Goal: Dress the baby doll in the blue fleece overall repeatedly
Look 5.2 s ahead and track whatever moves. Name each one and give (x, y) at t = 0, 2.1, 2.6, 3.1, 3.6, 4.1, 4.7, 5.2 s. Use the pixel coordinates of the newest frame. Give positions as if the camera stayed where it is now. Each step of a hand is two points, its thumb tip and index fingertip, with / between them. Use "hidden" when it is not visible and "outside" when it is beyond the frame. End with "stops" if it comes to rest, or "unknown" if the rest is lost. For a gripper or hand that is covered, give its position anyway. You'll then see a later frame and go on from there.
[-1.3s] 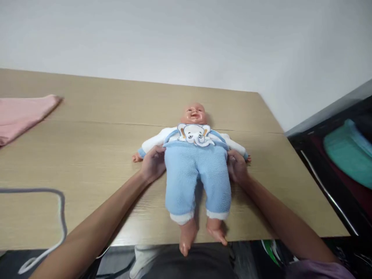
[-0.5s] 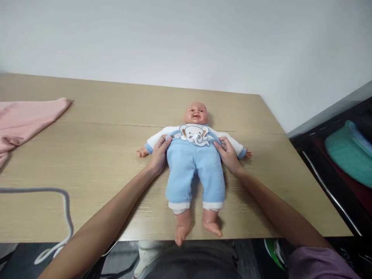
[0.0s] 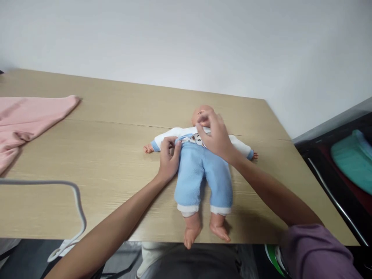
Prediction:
right hand: (200, 125)/(199, 123) (189, 129)/(195, 133) (198, 123)/(202, 130) (202, 131)/(207, 134) (211, 133)/(213, 137) (210, 133)/(213, 138) (213, 134)/(214, 133) (245, 161)/(246, 151)

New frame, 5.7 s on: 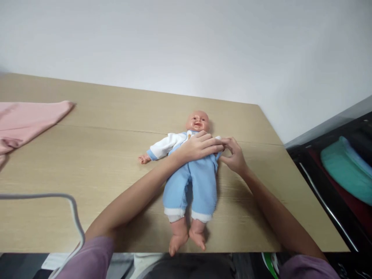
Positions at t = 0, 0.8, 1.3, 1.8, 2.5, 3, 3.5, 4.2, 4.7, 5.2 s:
left hand: (218, 149)/(222, 151) (214, 140)/(213, 138) (204, 136)/(207, 132) (200, 138)/(206, 133) (204, 137)/(207, 134) (217, 153)/(212, 151) (218, 148)/(216, 147) (181, 136)/(181, 137) (175, 146)/(171, 152) (167, 153)/(169, 148)
right hand: (216, 151)/(219, 141) (226, 143)/(221, 148) unknown

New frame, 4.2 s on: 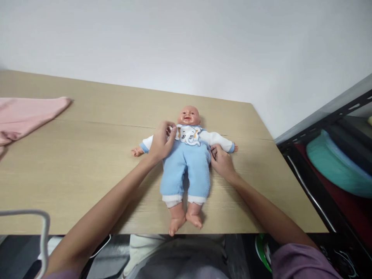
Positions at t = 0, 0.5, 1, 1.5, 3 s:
left hand: (175, 129)/(175, 130) (170, 140)/(167, 145) (163, 145)/(164, 141) (174, 228)/(163, 198) (203, 166)/(201, 157)
right hand: (209, 152)/(210, 152) (192, 189)/(192, 191) (188, 205)/(185, 195) (183, 210)/(182, 195) (228, 170)/(232, 157)

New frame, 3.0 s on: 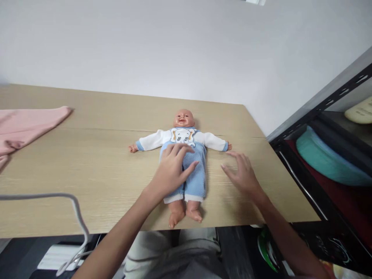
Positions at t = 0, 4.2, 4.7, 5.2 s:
baby doll in white outfit: (183, 153) hidden (158, 142) hidden
blue fleece overall: (184, 163) hidden (152, 159) hidden
right hand: (223, 166)/(225, 154) (174, 151)/(173, 148) (201, 166)/(199, 164) (205, 157)/(203, 156)

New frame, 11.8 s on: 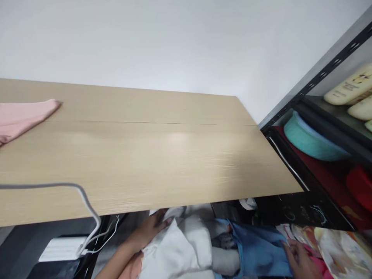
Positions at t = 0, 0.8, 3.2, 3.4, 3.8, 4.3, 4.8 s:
baby doll in white outfit: (177, 252) (174, 254) (180, 183) (179, 178) (178, 158) (178, 146) (178, 144)
blue fleece overall: (256, 250) (256, 209) (215, 217) (215, 217) hidden hidden hidden
left hand: (172, 218)/(174, 214) (168, 217)/(169, 219) (154, 125)/(181, 125) (159, 119)/(185, 122) (165, 107)/(183, 117) (170, 102)/(183, 111) (172, 102)/(183, 110)
right hand: (281, 238)/(287, 246) (275, 213)/(278, 212) (203, 172)/(197, 162) (199, 159)/(194, 156) (196, 140)/(194, 137) (201, 140)/(199, 138) (202, 141)/(201, 140)

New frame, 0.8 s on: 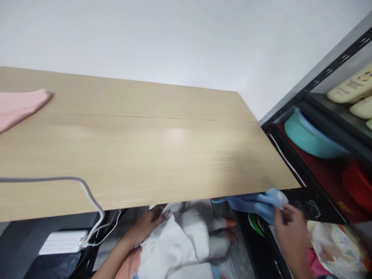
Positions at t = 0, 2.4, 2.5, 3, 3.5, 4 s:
baby doll in white outfit: (174, 248) (182, 179) (181, 175) (178, 155) (178, 142) (178, 141)
blue fleece overall: (255, 205) (217, 213) (217, 213) hidden hidden hidden
left hand: (168, 212)/(169, 214) (156, 120)/(182, 121) (160, 114)/(187, 118) (165, 102)/(183, 112) (170, 97)/(183, 107) (172, 97)/(183, 106)
right hand: (273, 208)/(275, 207) (205, 169)/(198, 159) (200, 155)/(195, 153) (197, 136)/(195, 134) (202, 137)/(200, 134) (202, 137)/(202, 137)

